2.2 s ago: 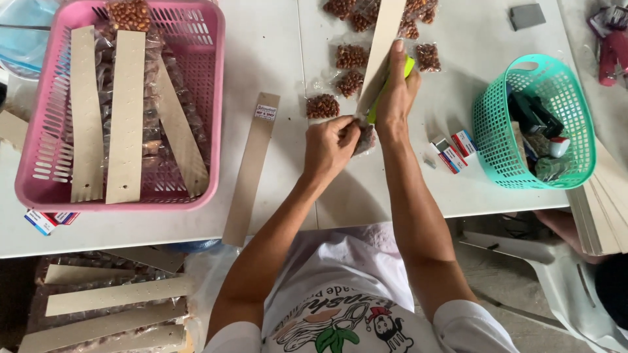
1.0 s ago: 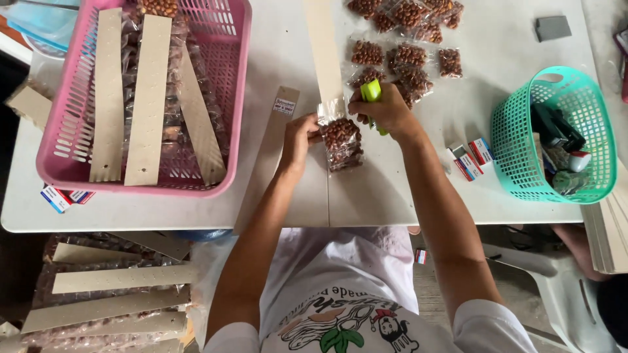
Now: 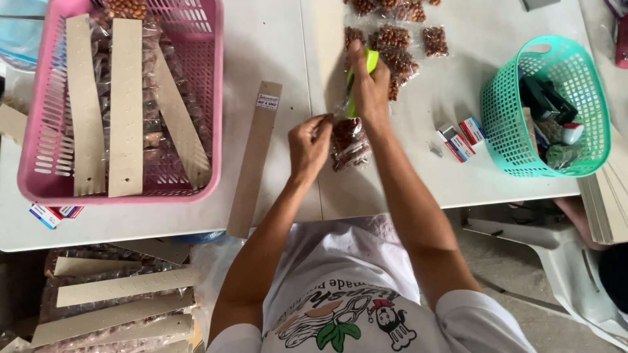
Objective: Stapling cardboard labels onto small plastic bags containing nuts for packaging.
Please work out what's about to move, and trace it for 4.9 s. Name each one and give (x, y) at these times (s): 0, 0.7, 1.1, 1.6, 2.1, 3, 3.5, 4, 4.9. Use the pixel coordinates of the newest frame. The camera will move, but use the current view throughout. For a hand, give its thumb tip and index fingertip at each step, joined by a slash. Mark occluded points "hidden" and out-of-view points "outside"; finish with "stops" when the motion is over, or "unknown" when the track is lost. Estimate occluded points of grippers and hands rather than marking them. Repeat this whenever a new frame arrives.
lime green stapler: (359, 80) (392, 95) (364, 99) (359, 80) (437, 47) (372, 87) (379, 71) (363, 65) (375, 87)
labelled cardboard strip: (332, 59) (316, 67) (312, 72) (342, 64) (314, 86) (325, 77) (346, 69) (337, 69) (327, 90)
small bag of nuts: (350, 159) (346, 168) (346, 172) (350, 168) (348, 180) (349, 179) (349, 180) (351, 180) (355, 194)
small bag of nuts: (345, 131) (338, 146) hidden hidden hidden hidden hidden hidden hidden
small bag of nuts: hidden (358, 128) (336, 125) (348, 130) (335, 135) hidden hidden hidden hidden
small bag of nuts: (400, 67) (400, 67) (400, 67) (400, 67) (400, 67) (400, 67) (400, 67) (400, 67) (335, 120)
left hand: (331, 122)/(335, 118) (321, 117)/(323, 109) (317, 112)/(321, 118) (336, 114)/(341, 124) (318, 117)/(316, 130) (318, 107)/(325, 108) (337, 107)/(342, 107) (331, 103)/(334, 109) (309, 92)/(320, 103)
right hand: (354, 55)/(358, 73) (365, 107)/(368, 99) (339, 105)/(343, 96) (363, 37)/(363, 67) (420, 53)/(425, 56) (347, 93)/(350, 81) (392, 33)/(376, 51) (363, 35)/(359, 52) (348, 95)/(351, 77)

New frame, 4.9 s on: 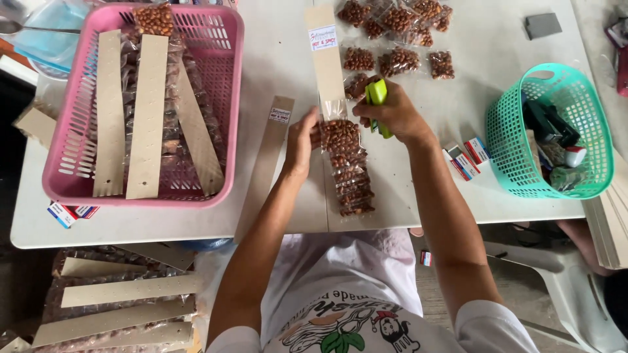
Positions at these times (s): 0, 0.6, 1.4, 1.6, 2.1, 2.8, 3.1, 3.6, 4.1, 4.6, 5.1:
lime green stapler: (379, 104) (376, 87) (372, 75) (391, 90) (374, 115) (361, 75) (404, 45) (372, 102) (404, 64) (368, 70) (405, 83)
labelled cardboard strip: (334, 106) (348, 99) (326, 122) (324, 124) (332, 112) (347, 111) (338, 126) (336, 125) (351, 116) (356, 121) (341, 139)
small bag of nuts: (357, 206) (358, 205) (361, 207) (361, 207) (362, 209) (364, 210) (368, 215) (369, 218) (368, 215) (369, 214) (375, 224)
small bag of nuts: (356, 85) (357, 87) (358, 89) (369, 103) (340, 129) (353, 131) (342, 134) hidden hidden hidden hidden
small bag of nuts: (339, 134) (354, 137) (336, 138) (335, 139) hidden hidden hidden hidden hidden hidden hidden
small bag of nuts: hidden hidden (407, 59) (407, 59) (407, 59) (407, 59) (384, 81) (340, 124) (353, 119) (356, 122) (340, 132)
small bag of nuts: hidden hidden hidden hidden (397, 61) (397, 61) (397, 61) (397, 61) (397, 61) (397, 61) (386, 93)
left hand: (316, 107)/(326, 117) (338, 123)/(341, 119) (321, 121)/(317, 115) (314, 120)/(316, 117) (321, 111)/(326, 118) (338, 111)/(343, 118) (326, 113)/(327, 124) (311, 105)/(320, 109) (338, 101)/(342, 104) (341, 103)/(347, 108) (328, 115)/(328, 106)
right hand: (353, 111)/(356, 94) (385, 50)/(372, 66) (360, 85)/(378, 68) (369, 105)/(380, 94) (346, 127)/(359, 122) (360, 37)/(347, 63) (384, 52)/(410, 36) (347, 110)/(351, 90) (406, 28)/(389, 48) (369, 32)/(356, 56) (392, 99)/(402, 90)

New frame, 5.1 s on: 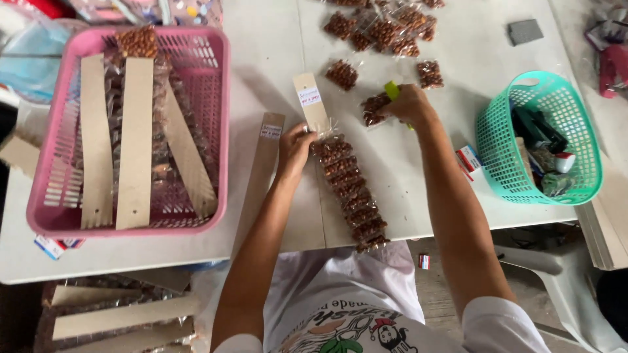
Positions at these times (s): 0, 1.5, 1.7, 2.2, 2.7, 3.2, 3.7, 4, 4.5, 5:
lime green stapler: (394, 96) (392, 81) (416, 82) (359, 103) (359, 88) (371, 89) (415, 109) (405, 60) (401, 15) (373, 67)
labelled cardboard strip: (334, 157) (337, 162) (337, 163) (342, 163) (352, 165) (354, 162) (97, 113) (117, 137) stops
labelled cardboard strip: (259, 186) (259, 186) (259, 186) (259, 186) (259, 186) (259, 186) (259, 186) (261, 179) (270, 187) (286, 177)
small bag of nuts: (372, 241) (379, 247) (379, 247) (380, 248) (381, 251) (377, 250) hidden hidden hidden hidden
small bag of nuts: (429, 75) (429, 75) (428, 75) (332, 137) (345, 138) (341, 148) hidden hidden hidden hidden
small bag of nuts: (376, 108) (334, 144) (332, 143) hidden hidden hidden hidden hidden hidden hidden
left hand: (319, 134)/(318, 124) (317, 129)/(322, 133) (312, 126)/(317, 125) (316, 118)/(319, 123) (332, 123)/(336, 120) (322, 130)/(324, 144) outside (274, 233)/(256, 209) (267, 238)/(247, 213) (271, 221)/(270, 198)
right hand: (382, 113)/(392, 103) (396, 77)/(400, 69) (419, 82)/(425, 72) (334, 120)/(340, 102) (362, 47)/(350, 71) (379, 56)/(378, 64) (411, 75)/(406, 87) (391, 60)/(397, 52) (383, 15)/outside (362, 76)/(360, 61)

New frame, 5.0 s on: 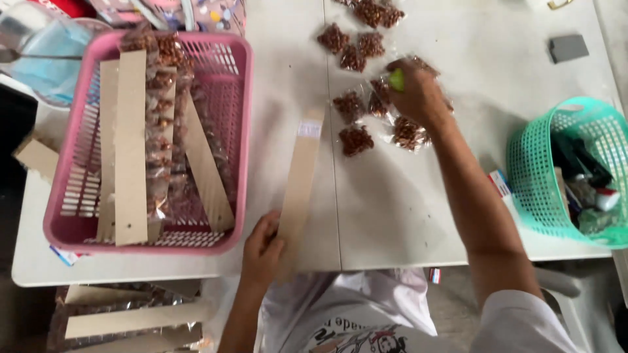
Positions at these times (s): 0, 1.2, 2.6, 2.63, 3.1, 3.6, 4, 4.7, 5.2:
lime green stapler: (397, 80) (389, 150) (441, 104) (444, 107) (406, 166) (422, 152) (408, 133) (455, 115) (397, 142)
labelled cardboard strip: (299, 191) (332, 95) (326, 95) (322, 95) (333, 91) (346, 88) (390, 93) (327, 96) (340, 99)
small bag of nuts: (355, 139) (356, 177) (356, 179) (354, 178) (358, 177) (369, 172) (386, 180) (358, 187) (367, 197)
small bag of nuts: (409, 132) (428, 135) (428, 135) (428, 135) (370, 173) (368, 167) (388, 177) (356, 176) hidden
small bag of nuts: hidden (442, 118) (442, 118) (442, 118) (442, 118) (442, 118) (442, 118) (417, 129) (364, 174)
left hand: (283, 238)/(282, 214) (337, 143)/(336, 136) (348, 163)/(346, 160) (346, 162)/(342, 165) (346, 157)/(349, 149) (355, 155)/(360, 155) (378, 165)/(374, 180) (340, 153)/(341, 143) (352, 151)/(355, 153)
right hand: (386, 89)/(384, 73) (353, 159)/(362, 145) (419, 111)/(430, 101) (425, 116)/(438, 109) (376, 178)/(384, 162) (403, 136)/(401, 141) (418, 90)/(412, 119) (428, 116)/(432, 112) (376, 139)/(377, 133)

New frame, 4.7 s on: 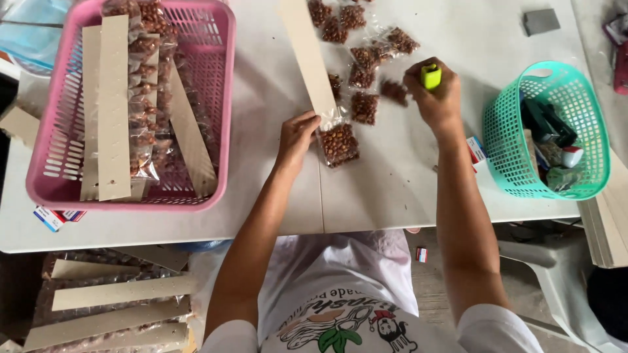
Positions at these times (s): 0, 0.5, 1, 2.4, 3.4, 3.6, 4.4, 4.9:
lime green stapler: (431, 77) (376, 104) (378, 88) (388, 84) (360, 89) (366, 92) (361, 103) (363, 88)
labelled cardboard strip: (310, 64) (321, 64) (362, 65) (333, 71) (292, 98) (292, 97) (309, 84) (337, 84)
small bag of nuts: (341, 155) (348, 162) (362, 164) (347, 173) (345, 182) stops
small bag of nuts: (394, 92) (344, 134) (360, 141) hidden hidden hidden hidden hidden
small bag of nuts: (334, 86) (334, 86) (334, 86) (334, 86) (334, 86) (335, 113) (294, 172) (336, 171)
left hand: (322, 118)/(323, 110) (332, 113)/(336, 115) (351, 123)/(355, 129) (329, 123)/(332, 118) (302, 127)/(301, 122) (302, 125)/(302, 120) (303, 120)/(313, 121) (331, 120)/(335, 130)
right hand: (405, 80)/(409, 76) (355, 101)/(357, 96) (382, 46)/(374, 76) (389, 52)/(371, 69) (359, 102)/(366, 90) (370, 104)/(374, 92) (333, 108)/(341, 91) (370, 42)/(362, 73)

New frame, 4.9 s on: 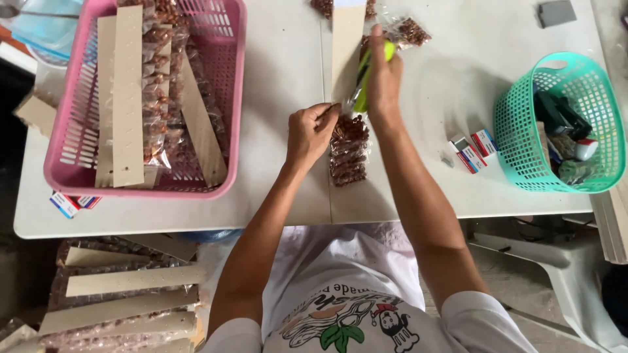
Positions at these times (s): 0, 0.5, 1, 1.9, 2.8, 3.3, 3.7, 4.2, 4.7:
lime green stapler: (371, 77) (365, 61) (392, 106) (381, 80) (349, 68) (425, 40) (369, 81) (365, 56) (387, 23)
labelled cardboard strip: (345, 74) (320, 78) (319, 98) (325, 86) (333, 80) (323, 96) (324, 87) (343, 82) (327, 109)
small bag of nuts: (348, 176) (352, 176) (357, 186) (355, 188) (358, 184) (361, 185) (361, 189) (362, 186) (369, 198)
small bag of nuts: (350, 130) (360, 118) hidden hidden hidden hidden hidden hidden hidden
small bag of nuts: hidden hidden (387, 87) (342, 124) (343, 122) (336, 121) hidden hidden hidden
small bag of nuts: (413, 32) (413, 32) (413, 32) (413, 32) (413, 32) (400, 43) (339, 112) (351, 113) (336, 122)
small bag of nuts: hidden hidden hidden hidden hidden hidden (398, 34) (398, 34) (371, 67)
left hand: (338, 111)/(342, 120) (326, 105)/(323, 120) (322, 112)/(322, 112) (325, 108)/(329, 119) (327, 105)/(329, 112) (315, 101)/(309, 114) (321, 96)/(327, 99) (337, 96)/(345, 94) (319, 104)/(313, 125)
right hand: (379, 30)/(370, 62) (354, 40)/(358, 47) (385, 102)/(393, 94) (362, 74)/(360, 71) (346, 26)/(340, 53) (403, 43)/(414, 41) (344, 89)/(350, 85) (364, 11)/(356, 42) (370, 31)/(381, 28)

